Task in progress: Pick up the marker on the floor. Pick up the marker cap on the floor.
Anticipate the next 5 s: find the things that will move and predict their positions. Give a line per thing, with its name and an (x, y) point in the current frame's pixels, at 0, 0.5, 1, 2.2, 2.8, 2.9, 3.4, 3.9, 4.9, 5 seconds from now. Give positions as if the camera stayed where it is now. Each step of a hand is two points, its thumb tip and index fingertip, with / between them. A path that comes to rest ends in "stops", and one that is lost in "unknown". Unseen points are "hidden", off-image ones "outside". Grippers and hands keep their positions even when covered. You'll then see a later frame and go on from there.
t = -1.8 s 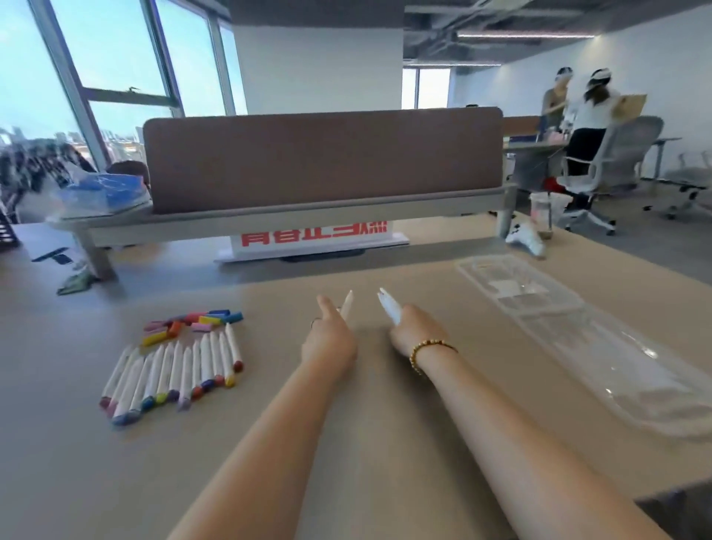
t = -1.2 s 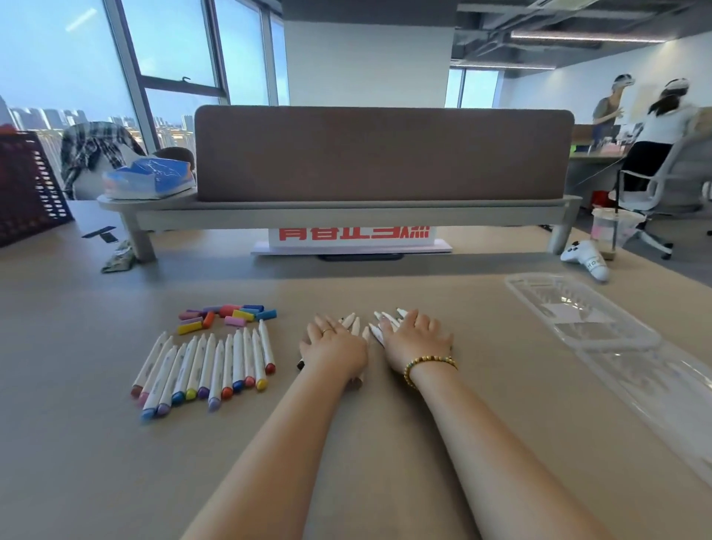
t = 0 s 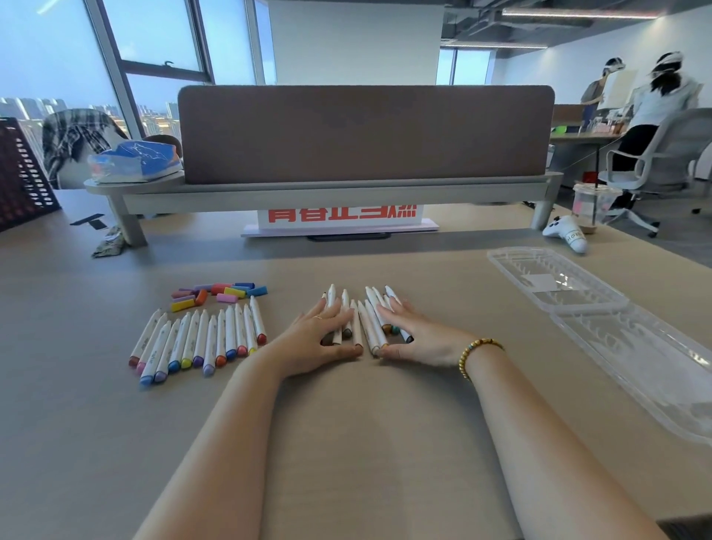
bunch of white markers: (378, 318) (376, 310) (403, 315) hidden hidden hidden hidden hidden hidden hidden
left hand: (360, 347)/(356, 303) (363, 336)/(357, 299) (414, 299)/(424, 286) outside outside outside outside outside outside outside
right hand: (373, 350)/(374, 301) (375, 332)/(370, 301) (472, 310)/(457, 286) outside outside outside outside outside outside outside

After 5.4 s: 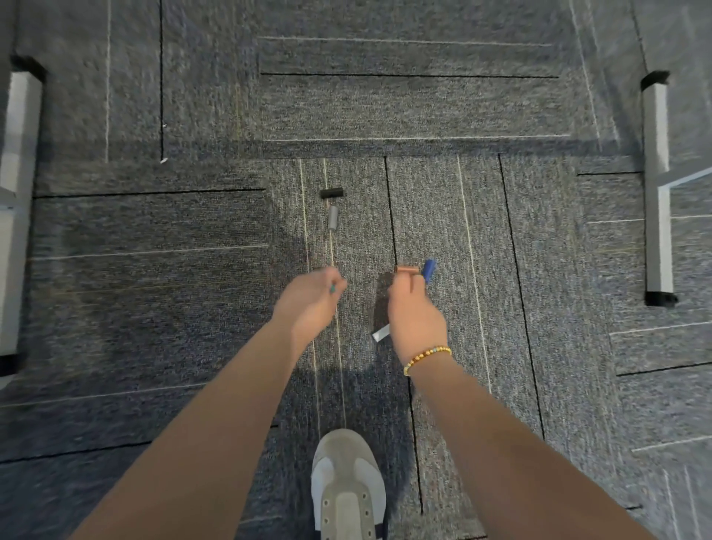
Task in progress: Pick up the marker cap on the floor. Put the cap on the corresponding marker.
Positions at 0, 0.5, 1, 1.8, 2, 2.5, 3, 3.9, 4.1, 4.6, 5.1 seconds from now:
black marker cap: (332, 193) (332, 193) (332, 193) (332, 193) (332, 193) (158, 250) hidden hidden hidden hidden hidden
bunch of orange and brown marker caps: (410, 282) (440, 263) (427, 274) (390, 288) (381, 274) (355, 235) hidden hidden hidden hidden hidden
left hand: (339, 282)/(339, 285) (374, 313)/(375, 298) (337, 245)/(327, 238) (316, 224)/(308, 202) (313, 210)/(324, 166) (284, 226)/(290, 209) unknown
right hand: (399, 293)/(397, 280) (432, 262)/(437, 269) (424, 281)/(432, 274) (410, 295)/(396, 259) (409, 291)/(395, 261) (360, 245)/(363, 229) unknown

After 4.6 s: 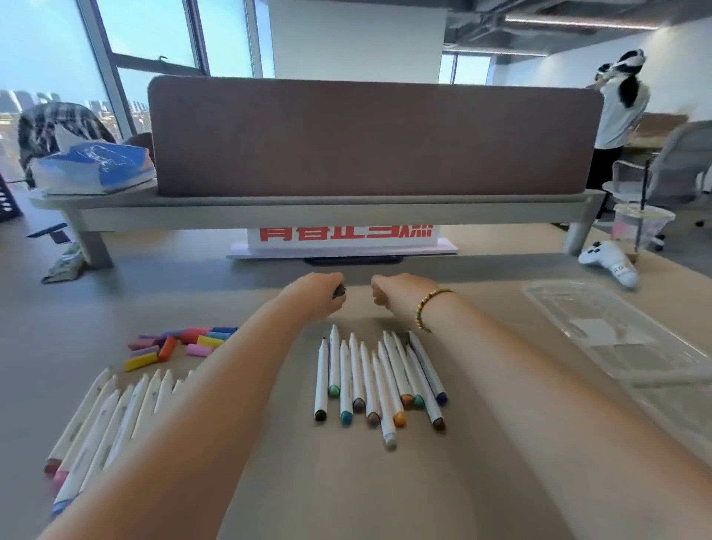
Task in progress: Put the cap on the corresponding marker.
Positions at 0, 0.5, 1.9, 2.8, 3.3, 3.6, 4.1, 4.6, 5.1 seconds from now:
white marker with black end: (322, 381) (322, 381) (322, 381) (314, 355) (305, 312) (311, 314) (341, 339) (351, 347) (339, 343)
black marker cap: (338, 291) (356, 309) (356, 318) (356, 318) (355, 315) (355, 311) (396, 328) (400, 324) (409, 321)
bunch of orange and brown marker caps: (418, 322) (370, 306) (376, 336) stops
left hand: (344, 295)/(336, 293) (356, 314)/(347, 303) (316, 323)/(324, 304) (313, 358)/(299, 364) (306, 312)/(307, 320) (311, 313)/(310, 318) (325, 329)/(335, 333) (340, 333)/(350, 348) (329, 337)/(342, 343)
right hand: (387, 305)/(378, 299) (378, 312)/(365, 298) (410, 319)/(387, 311) (414, 318)/(396, 314) (360, 315)/(347, 305) (360, 307)/(364, 298) (413, 311)/(390, 312) (416, 304)/(397, 316) (412, 303)/(398, 298)

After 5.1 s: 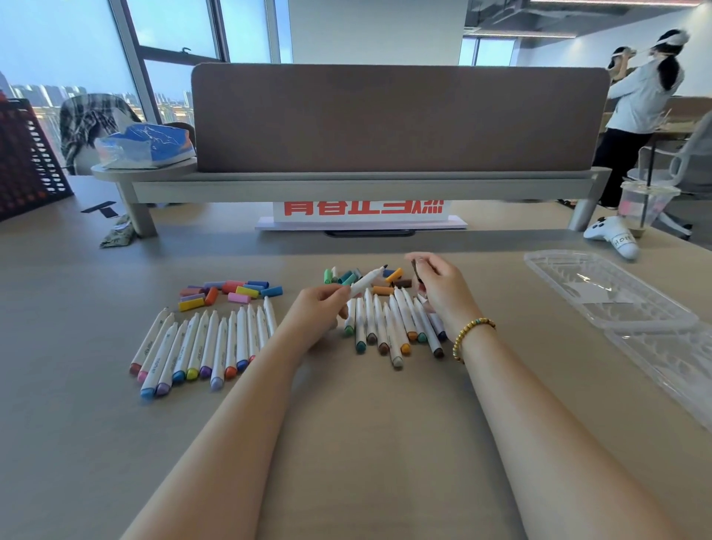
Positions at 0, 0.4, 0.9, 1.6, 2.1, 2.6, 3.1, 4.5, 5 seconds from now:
white marker with black end: (356, 288) (362, 294) (360, 317) (323, 302) (318, 319) (313, 336) stops
white marker with light green end: (350, 315) (350, 315) (350, 315) (350, 315) (350, 315) (342, 306) (328, 298) (316, 284) (364, 299)
black marker cap: (416, 268) (410, 273) (391, 283) (335, 271) hidden hidden hidden hidden hidden
light green marker cap: (327, 275) (327, 275) (327, 275) (327, 275) (327, 275) (327, 275) (327, 275) hidden (402, 266)
left hand: (348, 283)/(359, 290) (355, 290)/(366, 299) (370, 300)/(377, 321) (332, 278)/(331, 303) (342, 289)/(338, 293) (344, 298)/(327, 306) (332, 296)/(318, 312) (323, 286)/(309, 302) (371, 298)/(368, 302)
right hand: (419, 257)/(407, 254) (423, 259)/(406, 266) (397, 265)/(382, 265) (398, 264)/(388, 249) (422, 268)/(408, 265) (376, 264)/(367, 264) (347, 279)/(345, 274) (354, 240)/(349, 238) (410, 262)/(401, 261)

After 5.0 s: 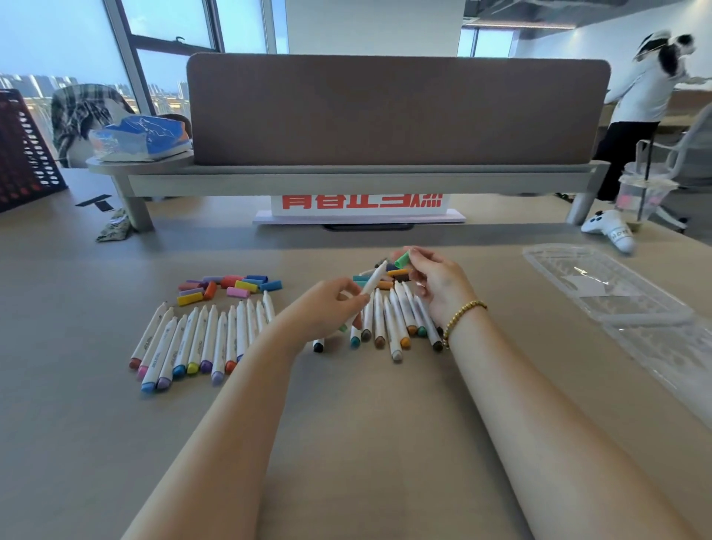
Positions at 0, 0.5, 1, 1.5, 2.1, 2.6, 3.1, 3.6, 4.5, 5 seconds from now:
white marker with light green end: (365, 293) (364, 296) (337, 296) (320, 330) stops
white marker with teal end: (356, 326) (356, 326) (356, 326) (356, 326) (340, 320) (339, 316) (338, 313) (342, 298) (366, 298) (365, 308)
light green marker cap: (402, 261) (383, 265) (334, 269) (332, 279) (331, 290) (331, 290) (331, 290) hidden hidden hidden
teal marker cap: (362, 278) (362, 278) (362, 278) (362, 278) (362, 278) (362, 278) (362, 278) (368, 248) (398, 267) (393, 268)
green marker cap: (350, 273) (350, 273) (350, 273) (350, 273) (350, 273) (365, 256) (358, 286) (358, 286) hidden hidden
left hand: (371, 292)/(368, 296) (373, 284)/(373, 314) (336, 285)/(330, 295) (358, 295)/(343, 295) (344, 309)/(328, 313) (345, 304)/(327, 311) (342, 300)/(325, 307) (350, 290)/(341, 297) (368, 291)/(374, 294) (375, 293)/(375, 306)
right hand: (410, 256)/(400, 255) (391, 260)/(382, 259) (403, 255)/(392, 246) (418, 260)/(405, 256) (364, 269)/(357, 271) (365, 259)/(367, 258) (355, 263)/(359, 267) (370, 252)/(367, 249) (406, 251)/(388, 262) (398, 248)/(379, 256)

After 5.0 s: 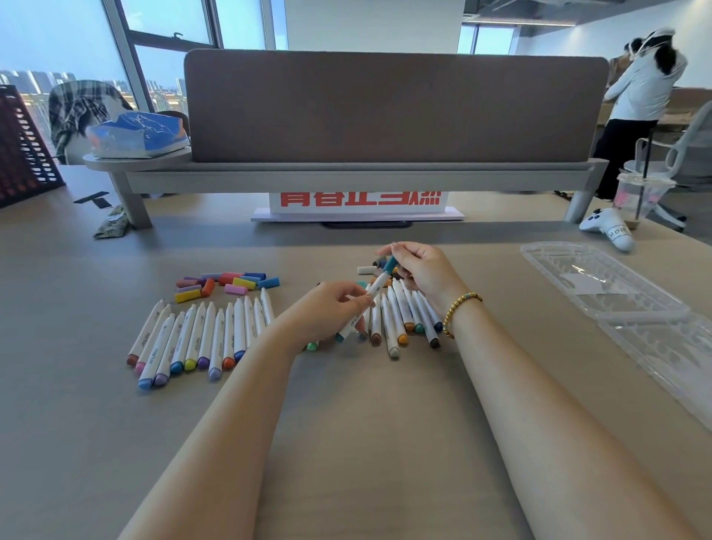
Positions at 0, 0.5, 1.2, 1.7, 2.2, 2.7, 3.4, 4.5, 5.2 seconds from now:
white marker with teal end: (363, 305) (362, 282) (338, 338) (338, 338) (338, 338) (338, 338) (338, 338) hidden hidden
white marker with gray end: (365, 313) (365, 313) (365, 314) (365, 305) (374, 300) (377, 304) (370, 303) hidden (347, 338)
teal marker cap: (389, 265) (371, 258) hidden hidden hidden hidden hidden hidden hidden
gray marker cap: (380, 260) (380, 260) (380, 260) (390, 259) (400, 258) (404, 262) (397, 263) hidden hidden
left hand: (372, 290)/(373, 303) (366, 274)/(362, 295) (368, 297)/(355, 298) (374, 293)/(360, 296) (383, 285)/(386, 298) (385, 292)/(386, 296) (381, 279)/(382, 305) (369, 294)/(368, 293) (379, 307)/(361, 313)
right hand: (395, 246)/(377, 254) (395, 244)/(381, 249) (395, 250)/(389, 247) (372, 261)/(379, 261) (405, 241)/(399, 253) (409, 239)/(398, 251) (401, 242)/(390, 253) (418, 264)/(407, 266) (373, 268)/(386, 270)

